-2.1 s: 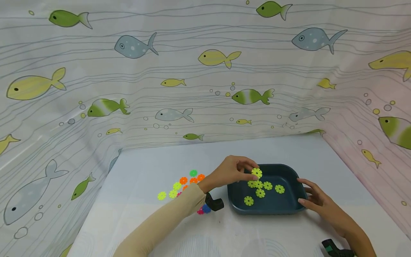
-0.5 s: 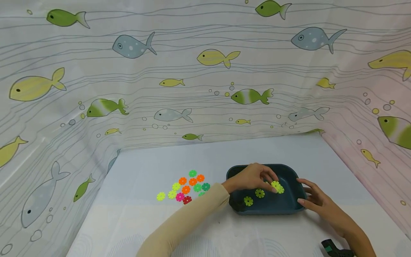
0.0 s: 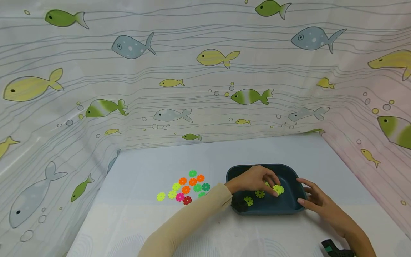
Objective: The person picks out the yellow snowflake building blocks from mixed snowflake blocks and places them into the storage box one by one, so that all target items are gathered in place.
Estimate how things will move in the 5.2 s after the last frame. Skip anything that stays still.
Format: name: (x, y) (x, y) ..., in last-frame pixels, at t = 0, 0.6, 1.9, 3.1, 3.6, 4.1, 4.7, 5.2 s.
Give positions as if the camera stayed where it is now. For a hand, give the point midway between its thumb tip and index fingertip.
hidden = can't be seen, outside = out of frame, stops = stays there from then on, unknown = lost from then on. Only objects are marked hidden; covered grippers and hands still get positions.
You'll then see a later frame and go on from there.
yellow snowflake block: (277, 189) (279, 199) stops
left hand: (276, 191) (271, 190) (241, 183) (212, 190) (193, 192) (179, 196) (169, 197) (163, 196)

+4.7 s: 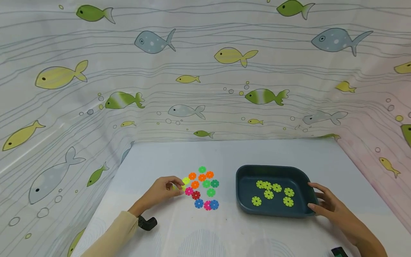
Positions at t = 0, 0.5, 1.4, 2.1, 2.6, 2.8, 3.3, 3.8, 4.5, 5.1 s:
yellow snowflake block: (171, 189) (171, 189) (170, 187) (169, 188) (169, 190) (170, 188) (172, 185) (182, 181) (191, 177) (199, 176)
left hand: (179, 190) (173, 189) (168, 190) (166, 191) (168, 194) (168, 192) (170, 188) (180, 183) (188, 180) (196, 178)

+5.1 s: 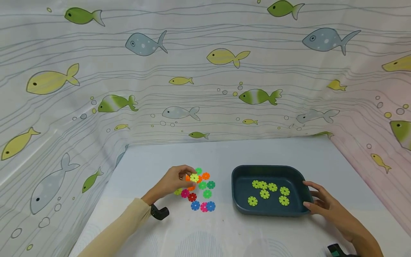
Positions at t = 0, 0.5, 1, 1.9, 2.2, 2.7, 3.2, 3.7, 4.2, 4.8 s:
yellow snowflake block: (195, 178) (200, 176) (207, 176) (221, 176) (225, 175) (236, 174) (248, 171) (260, 176) (265, 176) (275, 178)
left hand: (192, 180) (198, 179) (205, 178) (219, 178) (224, 177) (234, 176) (247, 174) (259, 178) (265, 179) (274, 182)

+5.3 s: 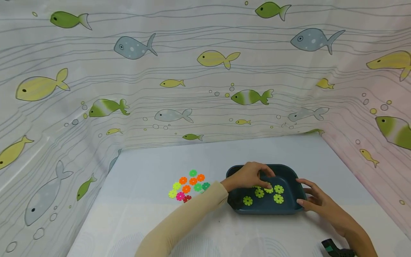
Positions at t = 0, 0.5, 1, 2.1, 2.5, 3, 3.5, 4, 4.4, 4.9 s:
left hand: (270, 183) (264, 180) (250, 175) (214, 180) (198, 183) (182, 189) (171, 193) stops

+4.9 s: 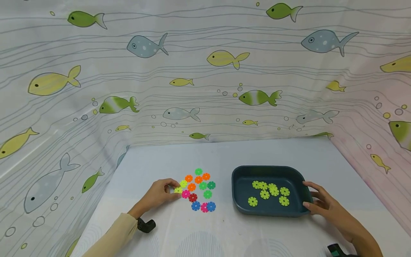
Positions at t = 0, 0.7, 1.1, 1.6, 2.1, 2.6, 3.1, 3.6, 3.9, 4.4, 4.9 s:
yellow snowflake block: (178, 190) (181, 186) (186, 183) (193, 181) (198, 180) (206, 178) (212, 177) (218, 176) (222, 175) (233, 173) (245, 169)
left hand: (176, 193) (178, 190) (183, 186) (190, 184) (196, 182) (203, 181) (210, 179) (215, 178) (220, 177) (231, 176) (243, 172)

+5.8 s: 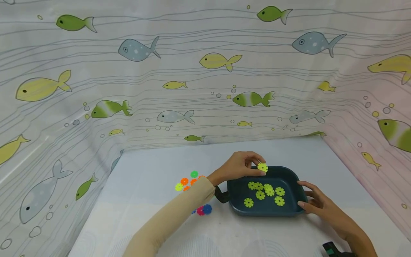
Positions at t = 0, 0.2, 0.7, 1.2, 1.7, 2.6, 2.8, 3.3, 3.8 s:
yellow snowflake block: (263, 167) (267, 169) (274, 175) (274, 184) stops
left hand: (261, 170) (267, 171) (274, 177) (273, 181) (265, 176) (239, 173) (234, 174) (220, 178) (203, 184)

